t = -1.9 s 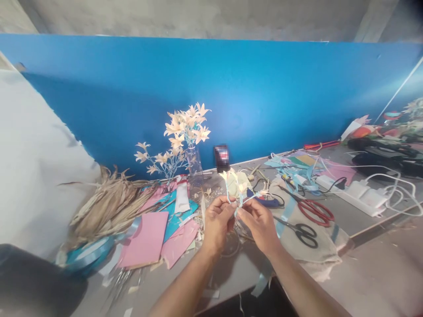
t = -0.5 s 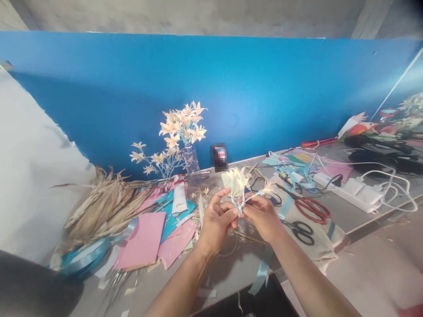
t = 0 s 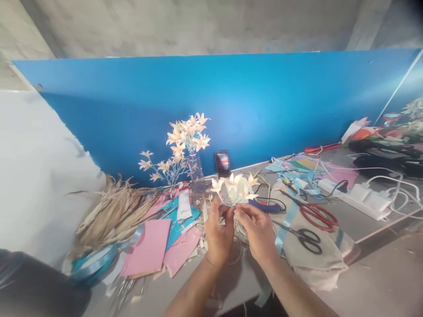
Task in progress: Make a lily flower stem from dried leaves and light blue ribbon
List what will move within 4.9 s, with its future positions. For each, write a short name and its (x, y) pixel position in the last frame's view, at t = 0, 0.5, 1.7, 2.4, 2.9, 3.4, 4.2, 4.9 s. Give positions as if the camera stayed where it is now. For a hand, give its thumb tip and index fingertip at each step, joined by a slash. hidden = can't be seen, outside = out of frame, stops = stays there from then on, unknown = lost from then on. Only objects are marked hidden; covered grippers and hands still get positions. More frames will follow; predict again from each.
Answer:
small lily sprig with light blue wrapped stem: (233, 195) (221, 196) (213, 189) (217, 192) (218, 191) (210, 191) (209, 193) (212, 190)
left hand: (233, 210)/(225, 199) (236, 208)/(240, 208) (227, 202)/(227, 201) (225, 200)/(227, 208) (226, 200)/(227, 206) (218, 198)/(219, 201) unknown
right hand: (237, 209)/(235, 210) (235, 201)/(234, 209) (224, 192)/(226, 191) (225, 194)/(228, 198) (227, 192)/(228, 196) (226, 196)/(227, 196) (217, 212)/(223, 218) (219, 211)/(222, 214)

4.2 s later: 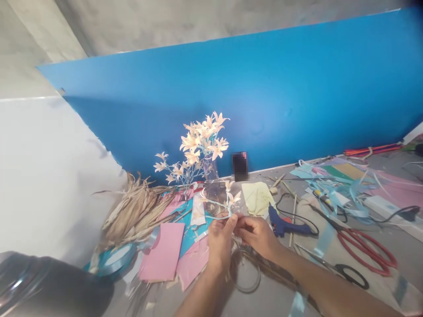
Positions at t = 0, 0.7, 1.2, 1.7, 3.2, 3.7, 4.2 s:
small lily sprig with light blue wrapped stem: (225, 205) (229, 203) (215, 197) (221, 191) (225, 196) (235, 193) (233, 206)
right hand: (234, 230)/(240, 237) (236, 228)/(239, 231) (235, 235)/(239, 239) (235, 227)/(241, 232) (240, 229)/(240, 235) (241, 202)/(241, 209) (238, 210)/(245, 226)

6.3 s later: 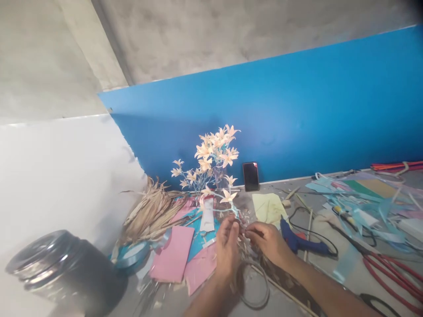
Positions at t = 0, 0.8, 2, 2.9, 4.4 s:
small lily sprig with light blue wrapped stem: (225, 199) (225, 211) (226, 205) (226, 207) (235, 214)
right hand: (246, 233)/(247, 241) (245, 236)/(245, 246) (248, 237)/(248, 246) (248, 229)/(244, 225) (252, 231)/(256, 235)

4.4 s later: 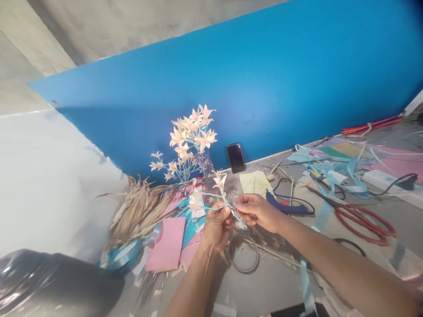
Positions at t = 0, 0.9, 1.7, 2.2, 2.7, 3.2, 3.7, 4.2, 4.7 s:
small lily sprig with light blue wrapped stem: (219, 195) (219, 193) (226, 195) (227, 192) (224, 191) (227, 192) (231, 194) (230, 194) (235, 195)
dark blue hot glue gun: (286, 208) (286, 208) (286, 208) (277, 207) (283, 189) (258, 217) (256, 217) (260, 219) (273, 212)
left hand: (231, 208)/(227, 210) (232, 206)/(228, 210) (234, 207)/(231, 212) (234, 208)/(227, 204) (230, 205)/(224, 202) (233, 206)/(226, 204) (235, 209)/(229, 206) (235, 210)/(228, 207) (239, 211)/(230, 209)
right hand: (235, 208)/(241, 211) (233, 210)/(240, 213) (249, 181)/(254, 188) (288, 211)/(283, 205) (291, 200)/(281, 192) (265, 222)/(255, 220) (263, 223)/(256, 222) (267, 223)/(260, 224) (282, 210)/(273, 207)

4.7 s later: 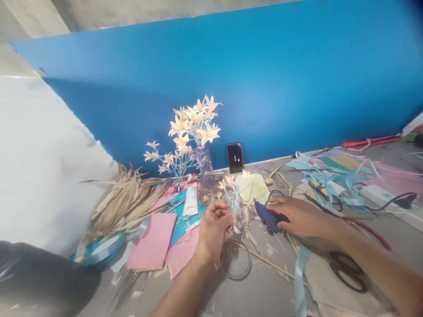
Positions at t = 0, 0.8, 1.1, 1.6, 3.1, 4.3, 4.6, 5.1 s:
small lily sprig with light blue wrapped stem: (233, 195) (239, 198) (237, 199) (237, 196) (241, 208) (221, 196) (218, 195) (222, 191)
dark blue hot glue gun: (270, 217) (289, 213) stops
left hand: (236, 214)/(226, 210) (242, 217)/(234, 216) (236, 212)/(232, 215) (237, 215)/(233, 220) (247, 227)/(244, 218) (234, 212)/(236, 216) (229, 208)/(230, 212) (232, 208)/(233, 213)
right hand: (279, 216)/(270, 212) (244, 212)/(249, 218) (242, 213)/(245, 219) (240, 218)/(245, 224) (242, 226)/(250, 224) (228, 228)/(236, 237) (230, 231)/(236, 239) (233, 223)/(238, 233)

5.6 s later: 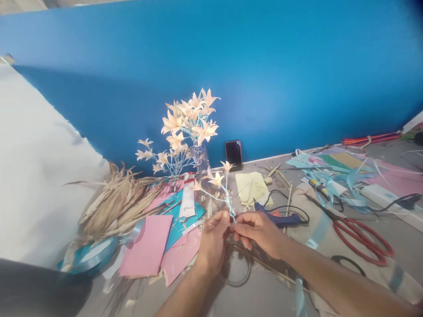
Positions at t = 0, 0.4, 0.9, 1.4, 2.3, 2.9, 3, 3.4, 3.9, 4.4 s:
small lily sprig with light blue wrapped stem: (221, 190) (228, 192) (245, 193) (247, 192) (245, 194) (240, 192) (239, 193) (243, 192) (238, 195) (238, 192)
left hand: (232, 212)/(236, 225) (236, 216)/(239, 228) (242, 220)/(244, 230) (246, 225)/(246, 238) (246, 225)/(247, 239) (240, 222)/(241, 233) (242, 222)/(242, 236) (247, 223)/(242, 229) (242, 219)/(243, 232) (238, 217)/(238, 230)
right hand: (232, 227)/(238, 239) (240, 211)/(242, 221) (245, 208)/(242, 213) (247, 207)/(244, 212) (248, 209)/(243, 214) (239, 215)/(245, 220) (239, 215)/(248, 223) (240, 212)/(252, 225) (240, 211)/(247, 227) (242, 214)/(242, 222)

